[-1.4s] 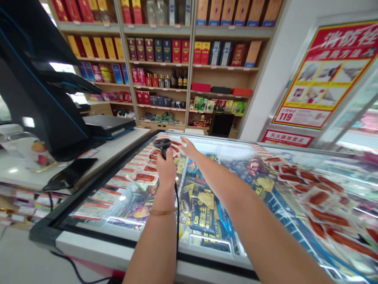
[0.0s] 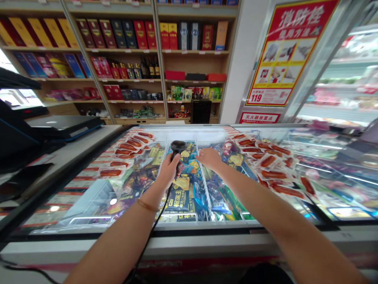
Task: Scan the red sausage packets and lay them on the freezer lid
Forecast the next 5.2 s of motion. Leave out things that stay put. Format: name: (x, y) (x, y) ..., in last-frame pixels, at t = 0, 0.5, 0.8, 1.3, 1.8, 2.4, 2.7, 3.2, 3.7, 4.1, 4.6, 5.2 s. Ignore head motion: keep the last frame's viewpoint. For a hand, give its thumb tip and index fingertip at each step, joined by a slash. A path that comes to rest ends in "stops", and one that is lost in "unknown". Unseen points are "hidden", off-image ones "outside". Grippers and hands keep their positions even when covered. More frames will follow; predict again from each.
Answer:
black handheld barcode scanner: (177, 149) (185, 151) (188, 151) (189, 152) (175, 147) (63, 155) (112, 146) (180, 147) (181, 150) (180, 150) (182, 150) (194, 152)
red sausage packet: (198, 156) (206, 153) (206, 147) (204, 146) (197, 148) hidden hidden hidden hidden hidden hidden hidden
red sausage packet: hidden hidden hidden hidden hidden hidden hidden hidden hidden hidden (209, 155) (212, 146)
left hand: (181, 153)/(180, 157) (186, 156)/(183, 161) (188, 157)/(185, 163) (189, 158)/(186, 163) (178, 147)/(176, 155) (71, 155)/(79, 160) (116, 147)/(121, 154) (185, 149)/(183, 155) (185, 154)/(184, 159) (185, 153)/(184, 159) (186, 154)/(184, 159) (195, 158)/(191, 162)
right hand: (199, 155)/(202, 158) (210, 157)/(210, 153) (211, 152)/(210, 145) (209, 152)/(208, 144) (201, 153)/(198, 145) (127, 161)/(127, 150) (155, 157)/(154, 149) (227, 157)/(232, 152) (231, 157)/(233, 153) (235, 157)/(233, 154) (215, 150)/(216, 144) (216, 149)/(215, 143)

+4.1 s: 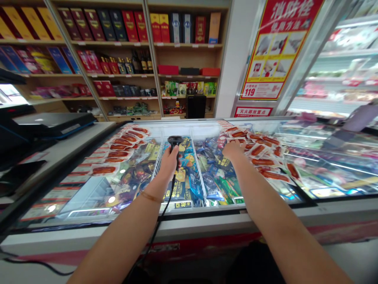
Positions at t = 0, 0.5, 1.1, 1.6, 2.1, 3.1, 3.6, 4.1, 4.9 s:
black handheld barcode scanner: (174, 143) (176, 143) (187, 144) (188, 144) (177, 141) (95, 143) (173, 136) (182, 142) (186, 144)
red sausage packet: hidden (203, 147) (205, 138) (204, 135) (201, 140) (126, 149) stops
left hand: (179, 145)/(178, 151) (180, 146)/(179, 151) (189, 149)/(185, 154) (189, 150)/(187, 154) (180, 143)/(179, 150) (100, 143)/(106, 150) (176, 136)/(178, 144) (187, 146)/(185, 151) (190, 148)/(186, 153)
right hand: (227, 149)/(226, 146) (209, 142)/(210, 137) (209, 141)/(209, 136) (208, 139)/(209, 134) (206, 143)/(205, 138) (142, 146)/(143, 141) (219, 144)/(217, 140) (234, 142)/(235, 146) (209, 152)/(210, 149)

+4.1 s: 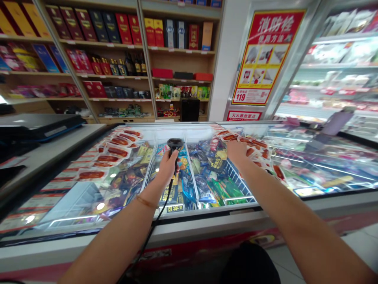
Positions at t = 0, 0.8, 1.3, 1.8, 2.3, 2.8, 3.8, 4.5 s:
black handheld barcode scanner: (175, 145) (178, 147) (184, 149) (184, 149) (124, 129) (90, 137) (169, 142) (169, 147)
red sausage packet: hidden (199, 152) (200, 144) (200, 144) (167, 135) (127, 133) (156, 143) (156, 143)
left hand: (179, 149)/(177, 154) (182, 152)/(179, 156) (186, 155)/(182, 160) (186, 156)/(183, 161) (131, 132)/(133, 138) (98, 138)/(102, 145) (174, 145)/(172, 152) (172, 150)/(170, 155)
right hand: (225, 145)/(226, 150) (201, 155)/(202, 152) (204, 149)/(203, 141) (203, 148)/(202, 141) (172, 137)/(172, 131) (129, 133)/(131, 129) (216, 144)/(215, 146) (188, 154)/(189, 150)

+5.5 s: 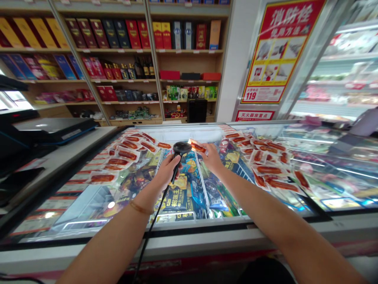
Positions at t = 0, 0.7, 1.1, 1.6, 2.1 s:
black handheld barcode scanner: (181, 150) (183, 150) (184, 150) (135, 135) (118, 138)
red sausage packet: (198, 147) (200, 146) (199, 146) (172, 141) (155, 145)
left hand: (182, 155)/(180, 161) (183, 157)/(180, 161) (184, 158)/(180, 162) (141, 139)/(143, 146) (125, 140)/(129, 146)
right hand: (202, 153)/(199, 147) (204, 151)/(200, 145) (204, 151)/(199, 145) (177, 146)/(175, 142) (150, 148)/(154, 142)

